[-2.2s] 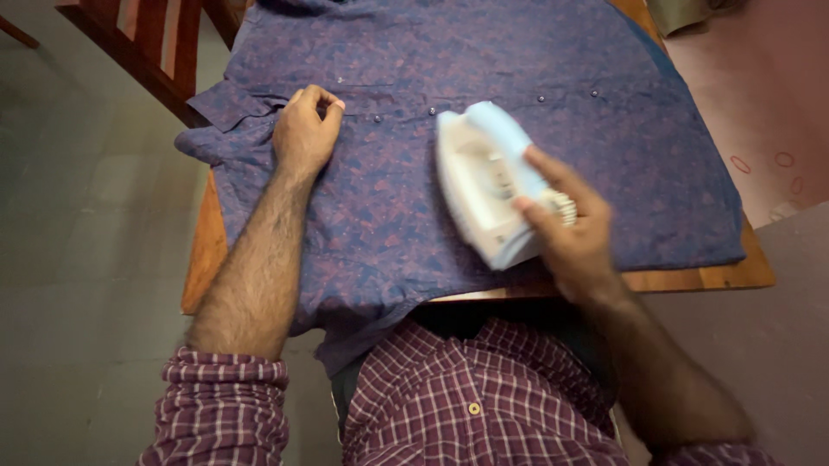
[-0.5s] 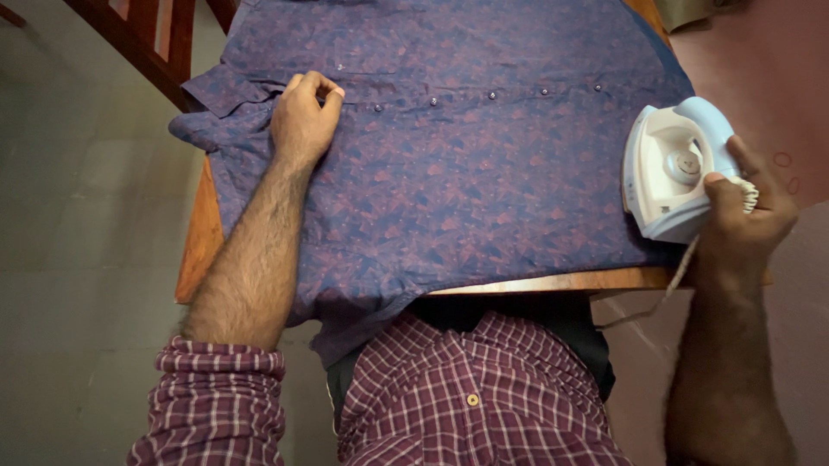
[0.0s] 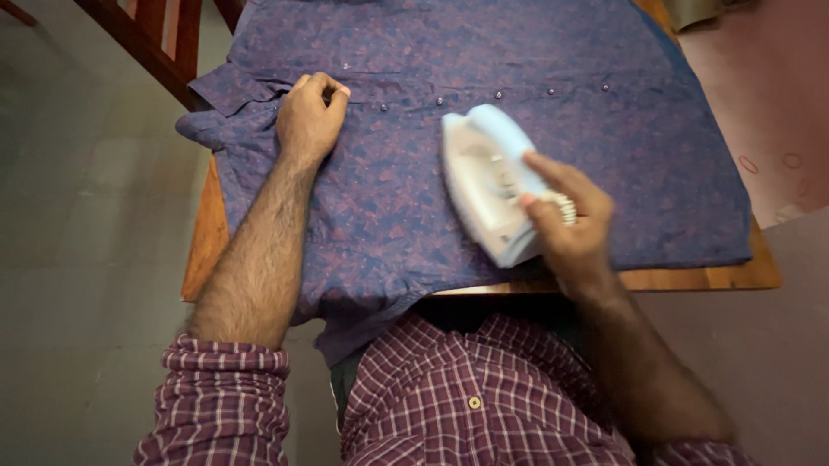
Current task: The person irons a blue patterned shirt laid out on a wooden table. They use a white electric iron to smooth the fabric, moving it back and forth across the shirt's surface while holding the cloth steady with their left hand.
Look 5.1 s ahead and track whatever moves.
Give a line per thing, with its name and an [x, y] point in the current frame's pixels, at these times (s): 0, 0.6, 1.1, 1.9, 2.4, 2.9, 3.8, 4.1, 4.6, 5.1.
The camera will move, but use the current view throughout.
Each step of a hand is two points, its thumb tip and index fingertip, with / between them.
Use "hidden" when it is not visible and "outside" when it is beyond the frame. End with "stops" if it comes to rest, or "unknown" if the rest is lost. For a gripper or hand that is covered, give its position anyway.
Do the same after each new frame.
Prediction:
white and light blue electric iron: [497, 184] [525, 181] [646, 176] [664, 174] [448, 199] [525, 180] [716, 180] [703, 178] [501, 178] [481, 182]
left hand: [344, 90]/[337, 94] [342, 90]/[336, 94] [343, 91]/[335, 96] [350, 90]/[342, 92] [363, 105]/[350, 79] [373, 118]/[353, 82] [382, 122]/[349, 80] [382, 122]/[347, 79] [381, 117]/[349, 77] [374, 115]/[348, 78]
right hand: [533, 200]/[533, 156] [555, 196]/[559, 154] [681, 194]/[695, 151] [674, 202]/[710, 161] [472, 223]/[476, 169] [543, 199]/[557, 150] [734, 194]/[772, 154] [723, 196]/[758, 157] [523, 204]/[539, 148] [496, 202]/[508, 150]

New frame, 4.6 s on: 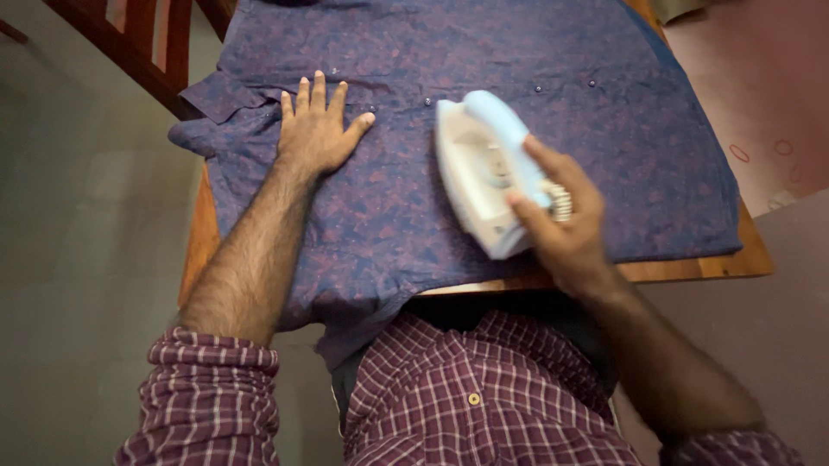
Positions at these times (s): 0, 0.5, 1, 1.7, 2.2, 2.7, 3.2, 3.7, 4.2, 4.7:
white and light blue electric iron: [491, 173] [471, 178] [639, 147] [586, 147] [433, 201] [536, 179] [684, 171] [712, 177] [570, 155] [444, 188]
right hand: [513, 198]/[527, 143] [487, 197]/[497, 146] [664, 161]/[686, 119] [603, 170]/[628, 123] [448, 223]/[451, 170] [560, 195]/[573, 148] [714, 189]/[741, 150] [740, 192]/[772, 153] [601, 182]/[618, 136] [466, 203]/[468, 155]

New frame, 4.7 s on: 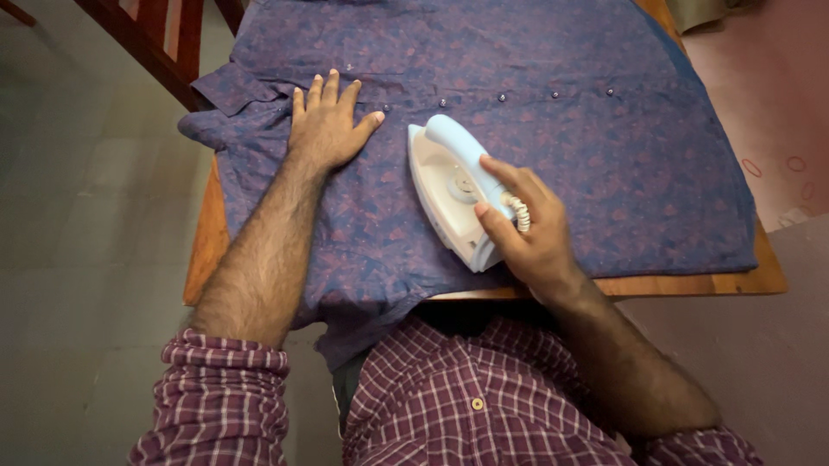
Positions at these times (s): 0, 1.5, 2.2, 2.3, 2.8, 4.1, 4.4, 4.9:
white and light blue electric iron: [460, 192] [656, 166] [452, 204] [453, 203] [540, 184] [722, 197] [649, 178] [457, 201]
left hand: [380, 117]/[353, 80] [379, 117]/[353, 81] [377, 110]/[355, 80] [381, 115]/[354, 81] [395, 133]/[354, 82] [383, 118]/[347, 79] stops
right hand: [481, 208]/[485, 159] [687, 192]/[713, 150] [473, 224]/[479, 172] [475, 222]/[480, 170] [563, 200]/[579, 155] [751, 209]/[785, 174] [681, 201]/[713, 161] [489, 228]/[496, 177]

